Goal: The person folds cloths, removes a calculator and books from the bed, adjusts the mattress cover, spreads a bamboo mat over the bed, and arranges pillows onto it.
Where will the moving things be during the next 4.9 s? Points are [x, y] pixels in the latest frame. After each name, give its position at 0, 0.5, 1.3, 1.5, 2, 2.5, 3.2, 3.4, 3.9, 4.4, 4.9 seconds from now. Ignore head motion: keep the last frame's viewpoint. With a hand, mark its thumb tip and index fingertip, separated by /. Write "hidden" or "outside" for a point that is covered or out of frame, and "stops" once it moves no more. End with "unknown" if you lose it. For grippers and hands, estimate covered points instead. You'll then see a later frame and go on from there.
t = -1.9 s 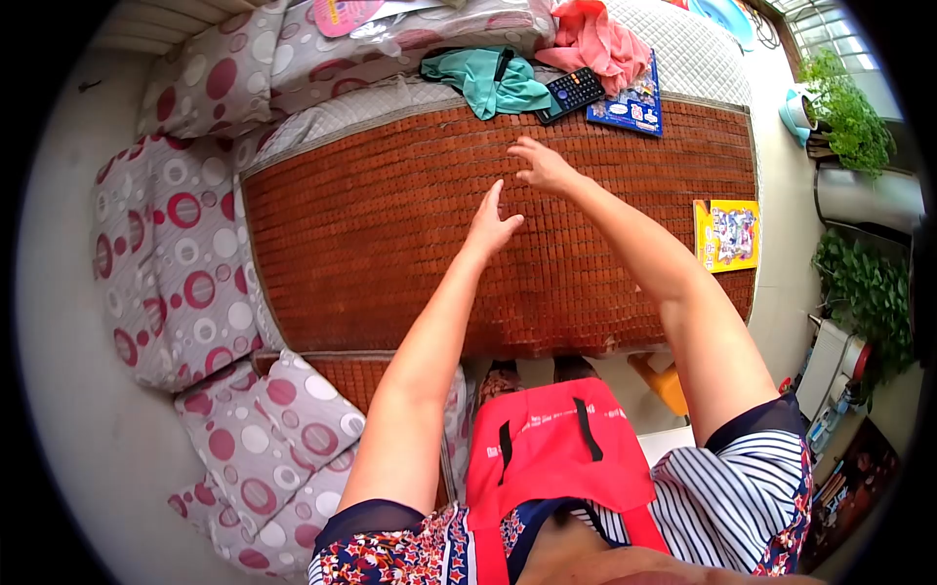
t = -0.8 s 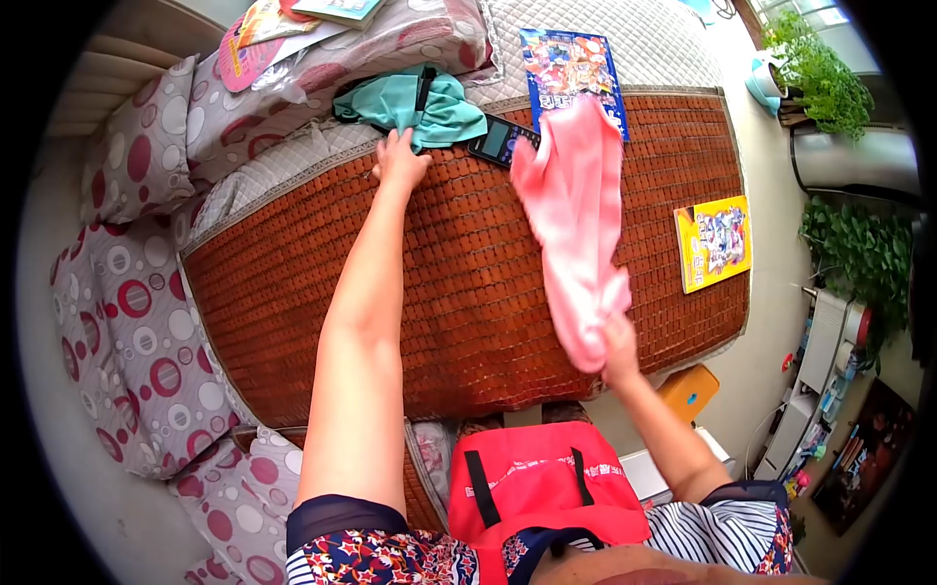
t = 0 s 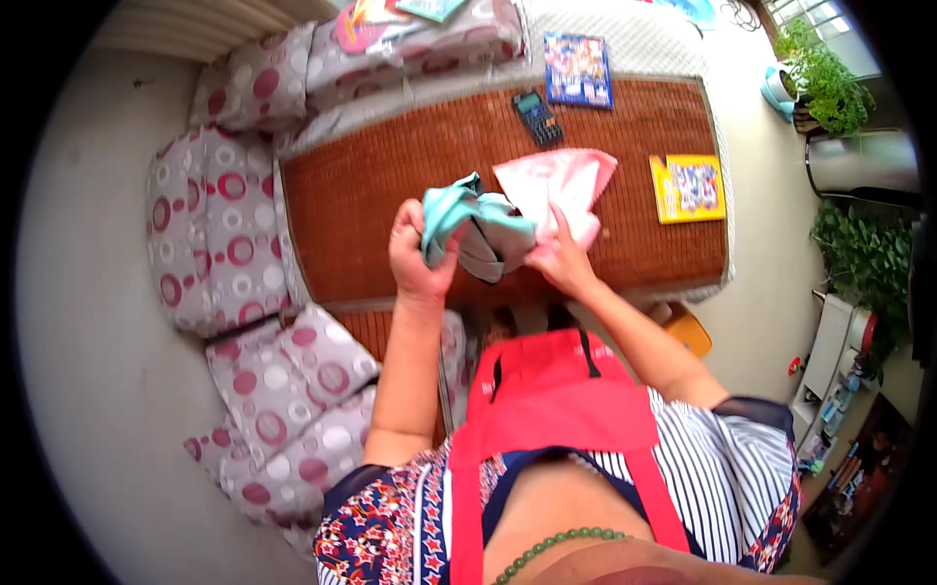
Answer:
pink cloth: [559, 190] [529, 462] outside outside [443, 576] [463, 545] [500, 575] [527, 570] outside outside outside
teal shorts with black trim: [477, 227] [425, 403] [300, 553] [343, 584] [358, 572] [367, 533] [494, 505] [501, 520] [424, 539] [415, 579] [388, 527]
left hand: [418, 218]/[417, 227] [313, 466]/[310, 470] [255, 572]/[253, 575] outside outside/[328, 584] outside [484, 552]/[490, 537] [446, 556]/[451, 548] [338, 568]/[333, 572] outside [409, 570]/[367, 558]
right hand: [529, 263]/[550, 207] [537, 335]/[525, 324] outside [429, 580]/[414, 576] [421, 510]/[400, 471] [450, 474]/[438, 462] [490, 550]/[481, 549] [556, 571]/outside [553, 558]/[531, 565] outside [393, 567]/[380, 562]

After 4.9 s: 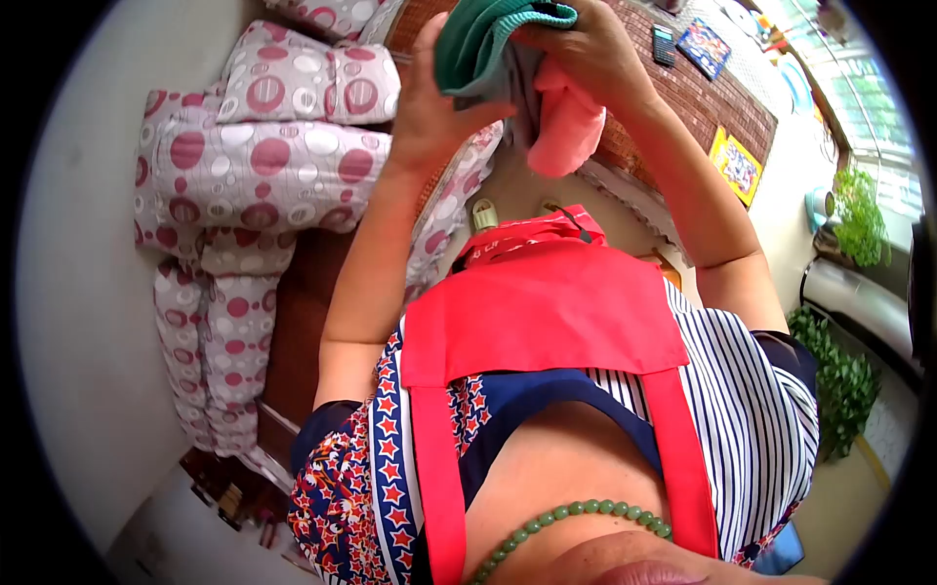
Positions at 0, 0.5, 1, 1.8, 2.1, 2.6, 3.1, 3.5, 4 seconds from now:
pink cloth: [565, 124] [465, 239] [301, 421] [316, 392] [288, 447] [287, 470] [312, 485] [297, 500] [283, 505]
teal shorts with black trim: [490, 51] [427, 111] [345, 258] [317, 324] [315, 371] [304, 408] [322, 445] [308, 455] [294, 455]
left hand: [500, 80]/[461, 27] [309, 220]/[272, 147] [233, 356]/[251, 343] [272, 402]/[272, 387] [270, 430]/[263, 421] [268, 470]/[261, 464] [288, 501]/[284, 495] [273, 504]/[275, 501] [275, 508]/[275, 500]
right hand: [521, 30]/[522, 8] [411, 180]/[401, 144] [229, 369]/[242, 349] [282, 373]/[287, 356] [268, 435]/[268, 420] [270, 457]/[270, 452] [297, 477]/[297, 472] [284, 493]/[283, 487] [271, 500]/[259, 490]

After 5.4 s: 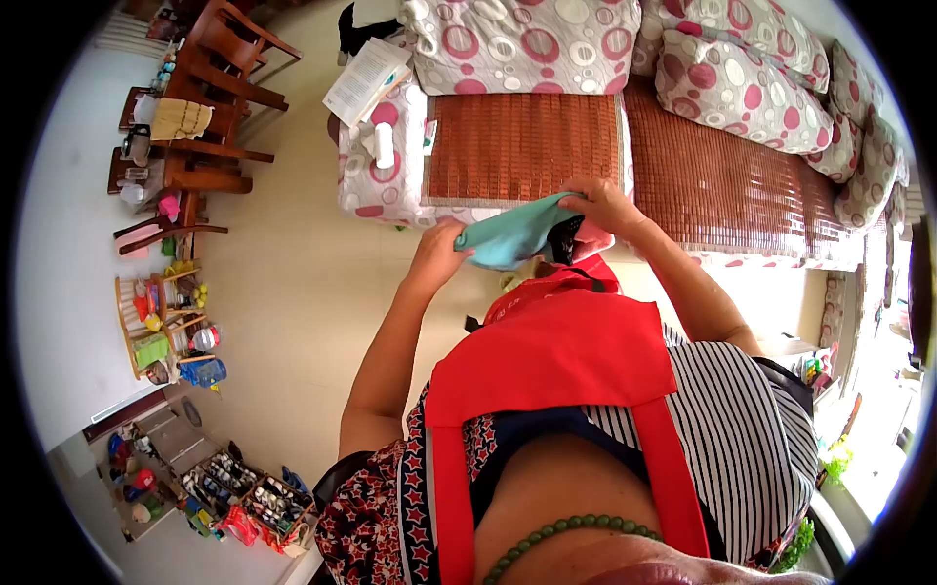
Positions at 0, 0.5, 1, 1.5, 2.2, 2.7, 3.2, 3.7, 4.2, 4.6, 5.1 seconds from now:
pink cloth: [593, 237] [525, 172] [434, 124] [415, 41] [493, 93] [544, 134] [516, 137] [488, 145] [498, 71] [510, 47] [503, 47]
teal shorts with black trim: [518, 231] [423, 175] [362, 119] [373, 8] stops
left hand: [469, 251]/[468, 231] [360, 151]/[353, 144] [295, 79]/[296, 80] [348, 12]/[353, 5] [445, 104]/[447, 98] [470, 178]/[477, 176] [436, 89]/[450, 84] [389, 86]/[393, 79] [379, 36]/[382, 10] [384, 17]/[382, 9] outside
right hand: [563, 203]/[562, 197] [462, 126]/[458, 123] [363, 73]/[370, 69] outside outside [479, 83]/[477, 59] [437, 91]/[414, 80] [577, 103]/[558, 96] [611, 43]/[610, 26] [615, 29]/[616, 21] outside

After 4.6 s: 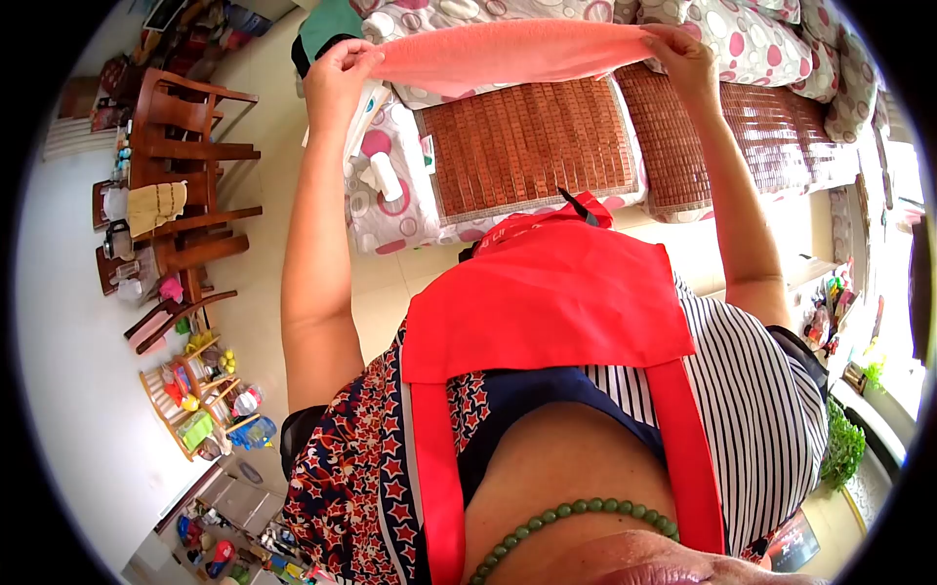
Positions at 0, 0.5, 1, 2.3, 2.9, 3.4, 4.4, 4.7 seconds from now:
pink cloth: [509, 53] [511, 60] [516, 133] [352, 138] [341, 100] stops
left hand: [378, 56]/[371, 46] [326, 38]/[318, 28] [441, 117]/[440, 109] [280, 168]/[278, 166] [373, 181]/[367, 164] [480, 195]/[486, 193] [746, 241]/[743, 244] [796, 220]/[792, 222]
right hand: [647, 37]/[644, 26] outside [600, 104]/[596, 96] [380, 83]/[373, 79] [412, 144]/[409, 141] [489, 200]/[484, 194] [754, 256]/[747, 250] [806, 230]/[800, 224]

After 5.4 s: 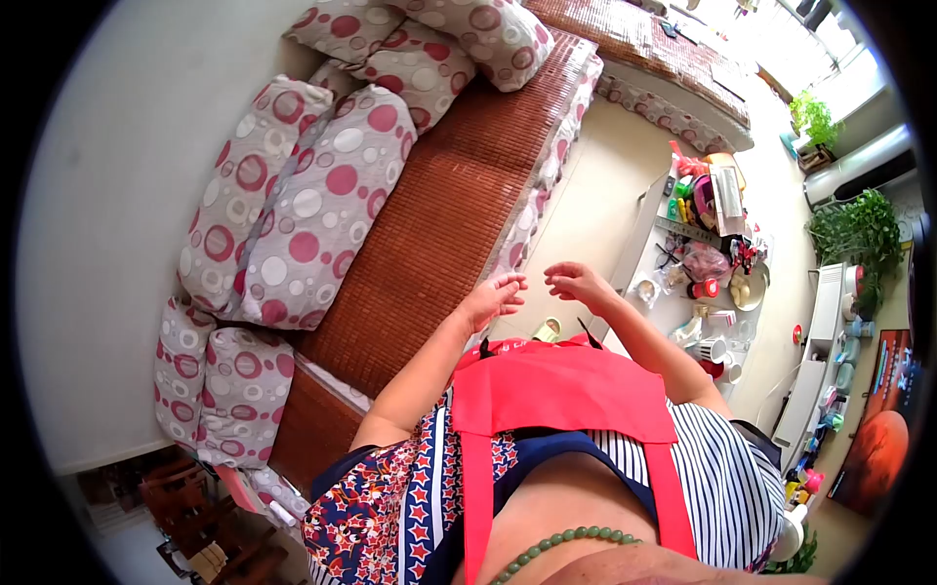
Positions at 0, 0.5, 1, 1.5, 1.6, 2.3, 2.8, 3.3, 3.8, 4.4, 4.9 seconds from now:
white quilted mattress cover: hidden hidden hidden hidden hidden [620, 5] [620, 5] [620, 5] [620, 5] [644, 16] [637, 17]
left hand: [519, 283]/[525, 280] [583, 168]/[587, 172] [614, 78]/[618, 88] [652, 41]/[652, 49] [656, 38]/[656, 45] [677, 16]/[678, 22] [682, 7]/[682, 11] [664, 21]/[662, 23] [639, 6]/[636, 5] [631, 6]/[628, 3] [625, 3]/[621, 1]
right hand: [553, 276]/[547, 274] [596, 172]/[587, 170] [624, 86]/[619, 91] [655, 47]/[650, 51] [660, 42]/[655, 46] [681, 20]/[678, 23] [682, 9]/[679, 12] [670, 21]/[668, 22] [660, 15]/[662, 16] stops

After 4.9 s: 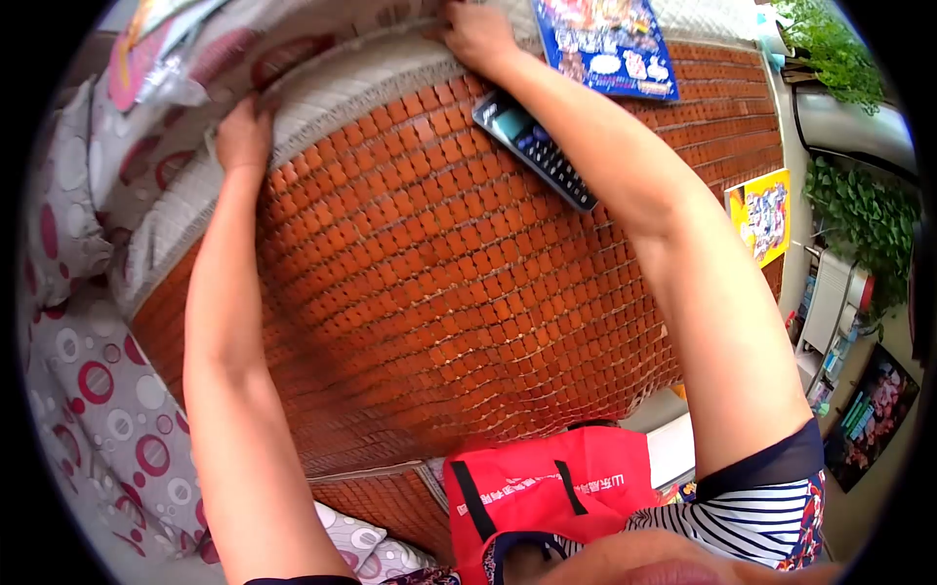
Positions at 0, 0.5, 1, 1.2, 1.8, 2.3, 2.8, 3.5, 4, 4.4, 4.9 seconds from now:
white quilted mattress cover: [359, 76] [355, 77] [373, 56] [362, 60] stops
dark blue picture book: [603, 37] [603, 37] [603, 37] [603, 37] [603, 37] [603, 37] [603, 37] [653, 97] [758, 219] [762, 218] [771, 265]
yellow picture book: [760, 216] [760, 216] [760, 216] [760, 216] [760, 216] [760, 216] [760, 216] [760, 216] [760, 216] [749, 168] [694, 236]
left hand: [275, 99]/[256, 94] [268, 95]/[258, 89] [339, 113]/[307, 84] stops
right hand: [437, 26]/[447, 24] [430, 23]/[427, 12] [445, 24]/outside [608, 20]/outside outside outside outside [702, 115]/[706, 114] [754, 250]/[752, 252] [759, 249]/[753, 242] [809, 353]/[804, 305]

